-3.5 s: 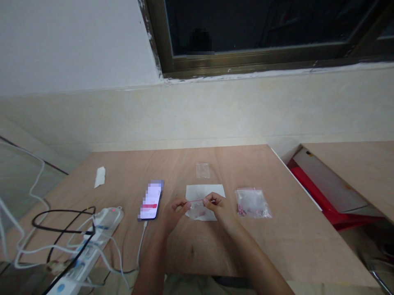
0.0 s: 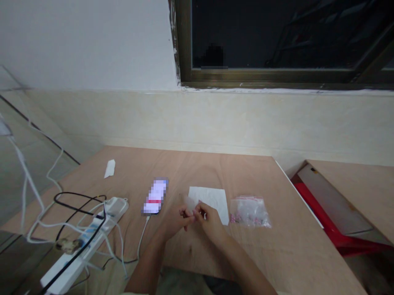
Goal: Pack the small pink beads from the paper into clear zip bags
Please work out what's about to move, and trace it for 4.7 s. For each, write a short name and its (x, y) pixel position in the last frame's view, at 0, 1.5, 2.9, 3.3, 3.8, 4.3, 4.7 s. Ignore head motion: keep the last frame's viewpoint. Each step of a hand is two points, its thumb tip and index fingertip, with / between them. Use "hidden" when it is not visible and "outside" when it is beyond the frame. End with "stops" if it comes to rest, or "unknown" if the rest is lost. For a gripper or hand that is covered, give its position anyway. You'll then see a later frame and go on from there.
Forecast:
left hand: (196, 217)/(189, 221) (182, 216)/(192, 204) (188, 215)/(185, 201) (192, 218)/(190, 204) (188, 211)/(186, 197) stops
right hand: (195, 211)/(195, 217) (196, 218)/(195, 221) (198, 218)/(197, 212) (200, 209)/(198, 210) (203, 201)/(197, 199) (200, 199)/(198, 199) (202, 204)/(197, 202)

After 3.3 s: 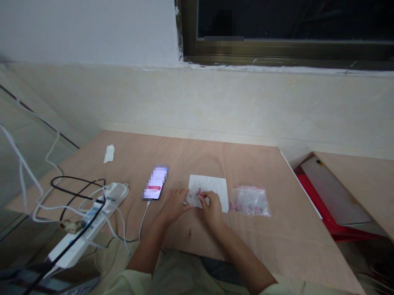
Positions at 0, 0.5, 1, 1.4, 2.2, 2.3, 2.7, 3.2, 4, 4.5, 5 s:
small clear zip bag: (191, 198) (186, 192) (187, 192) (186, 192) (186, 193) (188, 194) (186, 192) (184, 194) (198, 191) (203, 201) (203, 199)
small pink beads: (199, 193) (198, 191) (199, 190) (198, 191) (199, 192) (199, 192) (197, 193) hidden hidden (203, 207) (203, 205)
left hand: (192, 205)/(190, 192) (187, 198)/(186, 185) (189, 199)/(188, 186) (188, 200)/(186, 187) (189, 201)/(187, 187) (190, 201)/(188, 188) (189, 198)/(187, 186) (185, 199)/(182, 187) (198, 189)/(197, 183) (196, 196)/(198, 199) (198, 193)/(200, 197)
right hand: (200, 197)/(198, 197) (203, 189)/(197, 187) (201, 188)/(198, 188) (202, 192)/(197, 190) (201, 192)/(198, 192) (199, 190)/(196, 190) (199, 193)/(196, 194) (192, 194)/(191, 193) (205, 188)/(201, 189) (209, 195)/(210, 200) (206, 192)/(205, 197)

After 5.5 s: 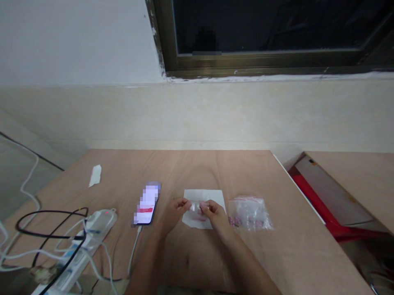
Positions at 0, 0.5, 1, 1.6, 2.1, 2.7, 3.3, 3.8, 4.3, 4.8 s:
small clear zip bag: (196, 211) (245, 209) (254, 213) hidden hidden hidden hidden hidden hidden hidden
left hand: (190, 203)/(192, 208) (190, 231)/(195, 222) (182, 237)/(186, 228) (180, 237)/(181, 238) (181, 236)/(185, 230) (181, 236)/(184, 237) stops
right hand: (200, 205)/(200, 210) (241, 211)/(241, 212) (248, 214)/(253, 214) (226, 226)/(227, 229) (223, 225)/(225, 234) stops

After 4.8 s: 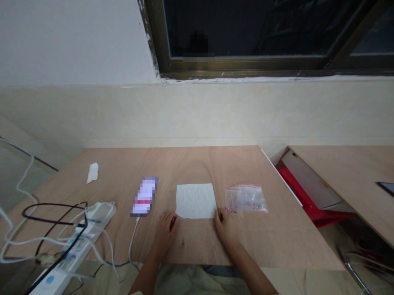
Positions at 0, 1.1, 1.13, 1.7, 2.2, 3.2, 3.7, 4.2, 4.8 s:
small clear zip bag: hidden hidden hidden (240, 197) (209, 207) (185, 211) (186, 211) (186, 204) (184, 204)
small pink beads: hidden hidden hidden hidden (217, 214) hidden hidden (176, 217) (173, 216)
left hand: (177, 219)/(179, 221) (177, 219)/(179, 221) (177, 219)/(179, 221) (177, 220)/(179, 223) (193, 208)/(196, 203) (176, 213)/(174, 218) (179, 217)/(184, 203) (178, 205)/(178, 207) (176, 205)/(174, 210)
right hand: (216, 211)/(216, 218) (230, 213)/(229, 205) (231, 213)/(229, 205) (244, 209)/(240, 206) (222, 207)/(220, 209) (190, 213)/(192, 221) (193, 211)/(193, 211) (195, 199)/(196, 196) (196, 205)/(197, 209)

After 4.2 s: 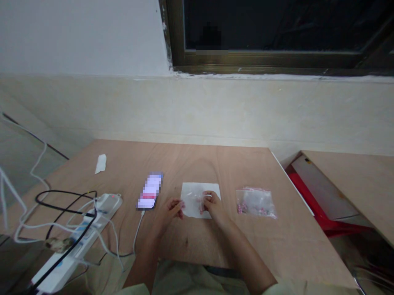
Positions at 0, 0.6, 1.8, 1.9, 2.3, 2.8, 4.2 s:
small clear zip bag: (193, 202) (190, 203) (193, 200) (194, 199) (192, 197) (191, 198) (195, 210)
small pink beads: (182, 215) (179, 214) hidden hidden (201, 200) stops
left hand: (184, 203)/(184, 205) (182, 203)/(180, 207) (189, 199)/(186, 205) (190, 200)/(186, 205) (188, 199)/(185, 201) (189, 198)/(188, 199) (193, 197)/(193, 199)
right hand: (202, 199)/(203, 195) (202, 205)/(202, 209) (202, 203)/(203, 208) (202, 203)/(203, 208) (215, 198)/(215, 198) (223, 199)/(221, 198) (202, 199)/(202, 202)

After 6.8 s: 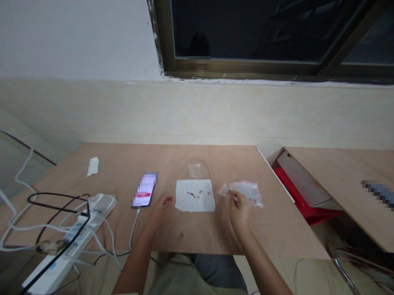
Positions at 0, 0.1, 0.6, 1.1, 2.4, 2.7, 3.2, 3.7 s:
clear zip bag with pink beads: (227, 191) (219, 198) (198, 203) (186, 200) (180, 200) (180, 200) (181, 198) (183, 197)
left hand: (173, 201)/(174, 198) (180, 203)/(182, 195) (192, 206)/(190, 209) (184, 192)/(182, 197) (172, 198)/(171, 201) (172, 198)/(169, 204) (174, 194)/(170, 202) (176, 190)/(173, 196)
right hand: (230, 197)/(226, 193) (221, 198)/(219, 195) (203, 199)/(206, 197) (194, 195)/(194, 199) (190, 199)/(192, 204) (191, 199)/(193, 204) (191, 197)/(193, 203) (192, 196)/(193, 201)

